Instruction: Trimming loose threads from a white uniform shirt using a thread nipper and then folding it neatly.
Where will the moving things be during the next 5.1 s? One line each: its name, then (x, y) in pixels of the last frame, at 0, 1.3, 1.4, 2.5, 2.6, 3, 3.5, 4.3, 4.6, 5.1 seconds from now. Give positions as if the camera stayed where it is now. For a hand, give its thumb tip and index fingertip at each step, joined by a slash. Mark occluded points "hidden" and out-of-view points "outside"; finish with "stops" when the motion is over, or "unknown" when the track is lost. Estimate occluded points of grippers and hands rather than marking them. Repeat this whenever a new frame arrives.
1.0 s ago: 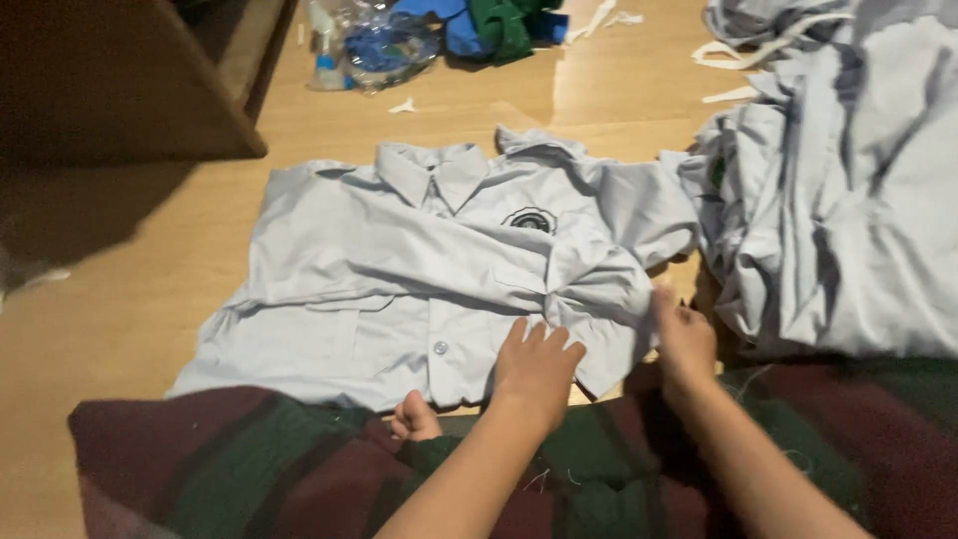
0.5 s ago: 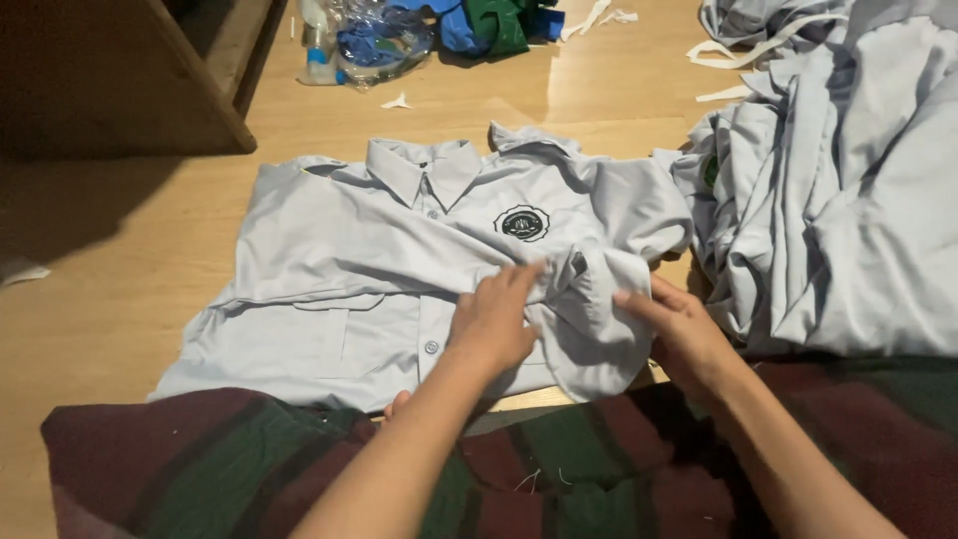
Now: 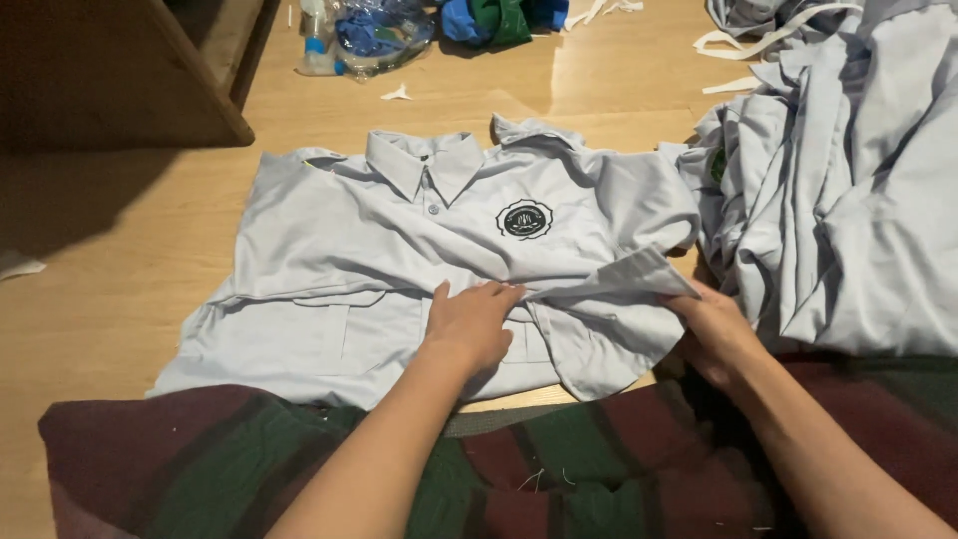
black thread nipper: hidden hidden hidden (693, 285) (681, 253) (625, 280) (624, 287) hidden hidden hidden
left hand: (504, 334)/(520, 289) (594, 256)/(590, 261) (595, 259)/(591, 261) (578, 254)/(575, 274) (579, 254)/(576, 273) (575, 247)/(579, 261) (580, 245)/(586, 256) (611, 269)/(608, 276) (598, 403)/(597, 406) (450, 293)/(476, 277)
right hand: (661, 300)/(665, 270) (611, 261)/(619, 244) (615, 259)/(620, 251) (677, 302)/(680, 289) (671, 278)/(665, 256) (625, 292)/(628, 251) (612, 298)/(616, 260) (678, 248)/(660, 302) (679, 314)/(692, 290) (661, 305)/(698, 309)

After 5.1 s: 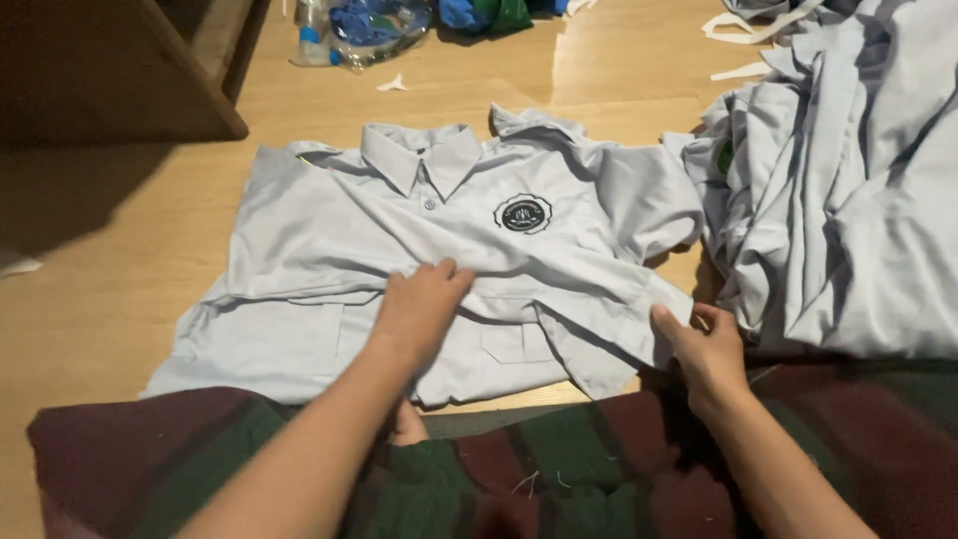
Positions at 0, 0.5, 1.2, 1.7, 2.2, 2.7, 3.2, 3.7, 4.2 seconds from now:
white uniform shirt with black chest emblem: (434, 269) (421, 272) (385, 273) (401, 260) (406, 262) (398, 260) (388, 268) (417, 248) (431, 249)
left hand: (444, 298)/(470, 281) (325, 311)/(322, 268) (283, 224)/(306, 235) (318, 234)/(308, 228) (280, 195)/(263, 253) (342, 237)/(329, 242) (293, 226)/(273, 214) (378, 230)/(369, 171) (394, 264)/(348, 191)
right hand: (662, 306)/(700, 309) (684, 271)/(719, 272) (515, 132)/(495, 109) (452, 297)/(435, 249) (435, 299)/(419, 268) (377, 304)/(360, 307) (403, 336)/(378, 322) (409, 228)/(402, 207) (440, 204)/(438, 207)

